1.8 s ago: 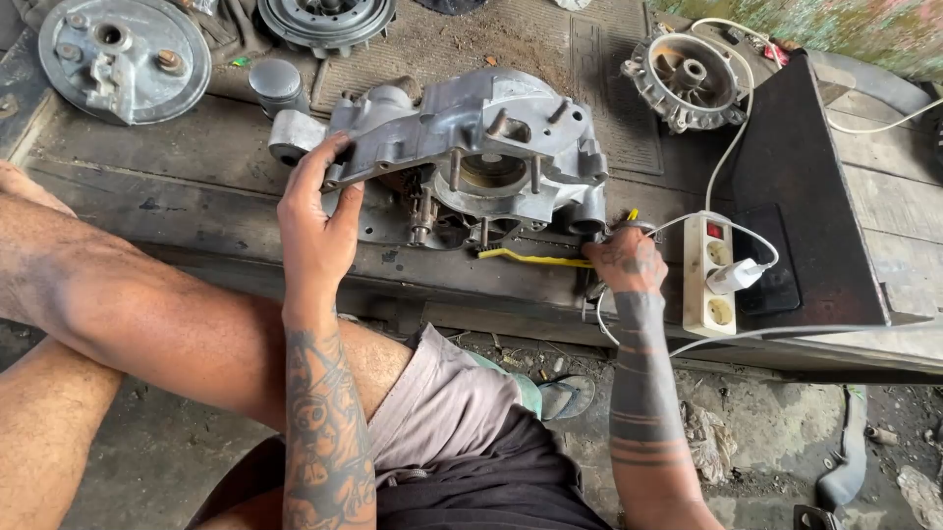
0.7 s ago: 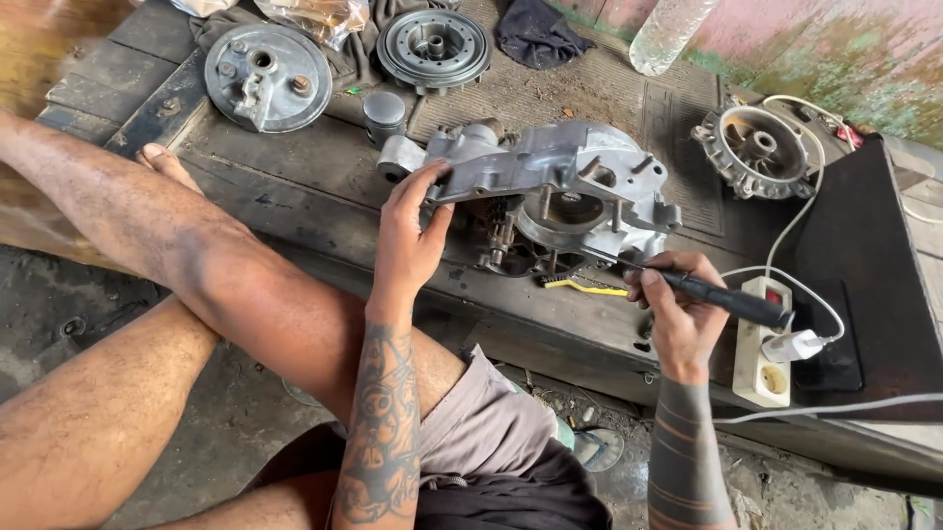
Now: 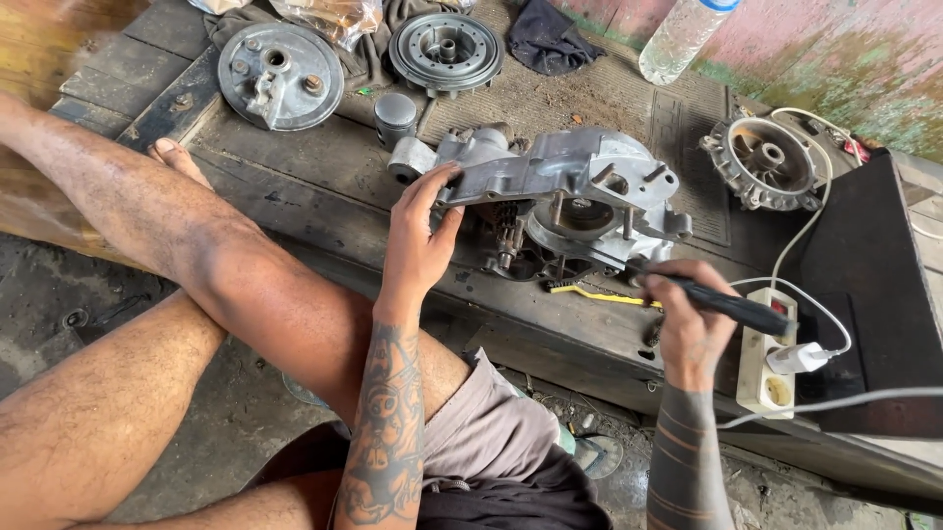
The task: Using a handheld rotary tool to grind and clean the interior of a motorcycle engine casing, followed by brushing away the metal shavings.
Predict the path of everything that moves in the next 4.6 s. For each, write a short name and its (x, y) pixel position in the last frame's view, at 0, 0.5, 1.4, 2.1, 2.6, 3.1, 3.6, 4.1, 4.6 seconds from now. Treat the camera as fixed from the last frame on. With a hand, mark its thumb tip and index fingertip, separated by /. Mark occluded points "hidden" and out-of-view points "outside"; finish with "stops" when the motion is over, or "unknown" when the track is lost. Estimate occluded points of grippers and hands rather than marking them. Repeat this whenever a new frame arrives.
black-handled screwdriver-like tool: (693, 291) (685, 293) (653, 303) (647, 304) (667, 299) (649, 351) (643, 342) (656, 343) (666, 340)
right hand: (652, 272)/(653, 268) (630, 277)/(633, 265) (601, 273)/(597, 266) (603, 268)/(590, 256) (628, 265)/(619, 242) (617, 311)/(611, 301) (611, 306)/(606, 296) (632, 306)/(628, 298) (635, 303)/(627, 296)

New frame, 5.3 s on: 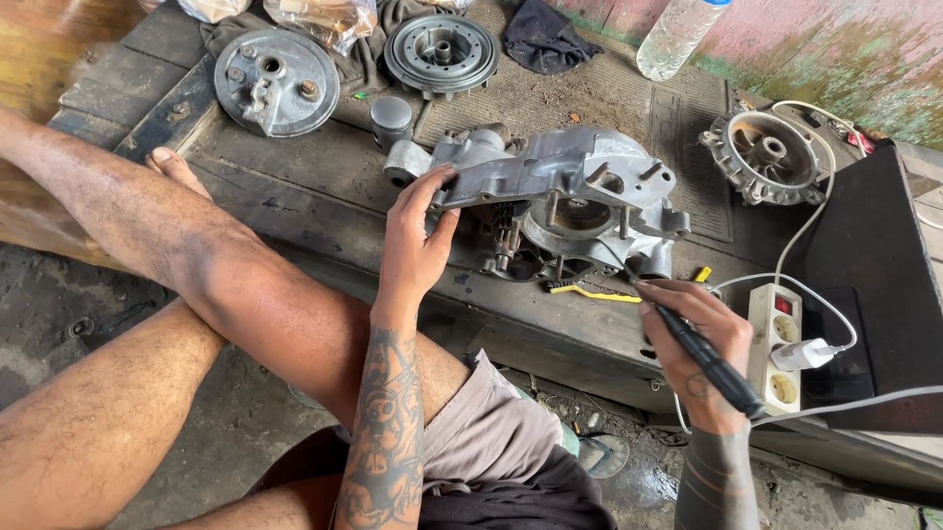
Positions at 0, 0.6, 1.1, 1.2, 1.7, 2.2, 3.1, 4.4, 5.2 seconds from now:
silver motorcycle engine casing: (548, 194) (549, 194) (547, 193) (544, 193) (546, 192) (544, 194) (543, 191) (531, 205) (548, 202)
black-handled screwdriver-like tool: (679, 328) (669, 335) (659, 335) (667, 331) (668, 328) (707, 319) (670, 305) (667, 303) (652, 309)
right hand: (642, 302)/(634, 291) (626, 302)/(620, 293) (627, 300)/(624, 274) (639, 301)/(655, 287) (630, 311)/(650, 308) (658, 305)/(681, 289) (623, 274)/(634, 274) (630, 272)/(636, 278) (613, 278)/(621, 284)

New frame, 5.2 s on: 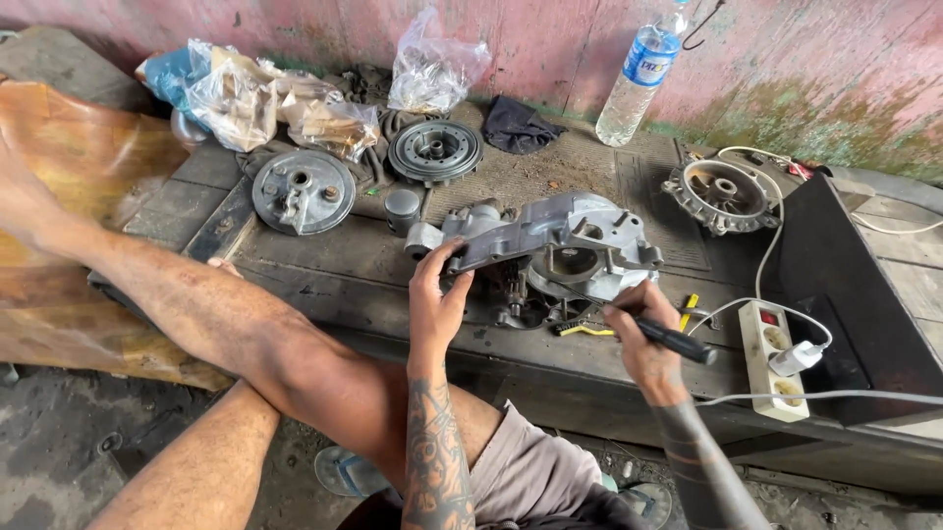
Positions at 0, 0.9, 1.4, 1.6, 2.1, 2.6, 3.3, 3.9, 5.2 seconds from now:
black-handled screwdriver-like tool: (645, 327) (621, 344) (645, 336) (653, 343) (614, 348) (612, 351) (614, 352) (613, 348) (599, 357)
left hand: (470, 270)/(464, 242) (468, 272)/(464, 244) (468, 273)/(465, 248) (465, 269)/(462, 245) (466, 271)/(464, 247) (466, 271)/(465, 248) (501, 298)/(513, 308) (503, 286)/(524, 302) (500, 286)/(526, 301)
right hand: (607, 306)/(615, 310) (586, 316)/(595, 320) (609, 311)/(614, 320) (611, 322)/(621, 335) (577, 325)/(587, 327) (576, 327)/(586, 329) (579, 328)/(589, 333) (575, 330)/(585, 331) (565, 344)/(565, 332)

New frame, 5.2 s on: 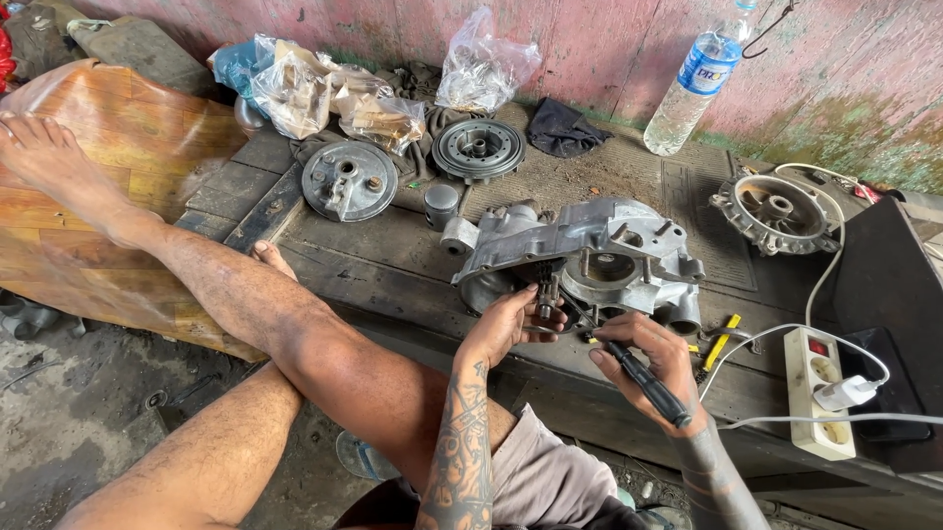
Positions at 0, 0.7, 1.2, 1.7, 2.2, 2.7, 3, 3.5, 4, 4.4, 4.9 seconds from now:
right hand: (596, 347)/(597, 335) (604, 359)/(609, 346) (603, 358)/(611, 347) (599, 359)/(604, 345) (602, 355)/(607, 342) (594, 356)/(600, 338) (600, 355)/(605, 339) (602, 360)/(606, 344) stops

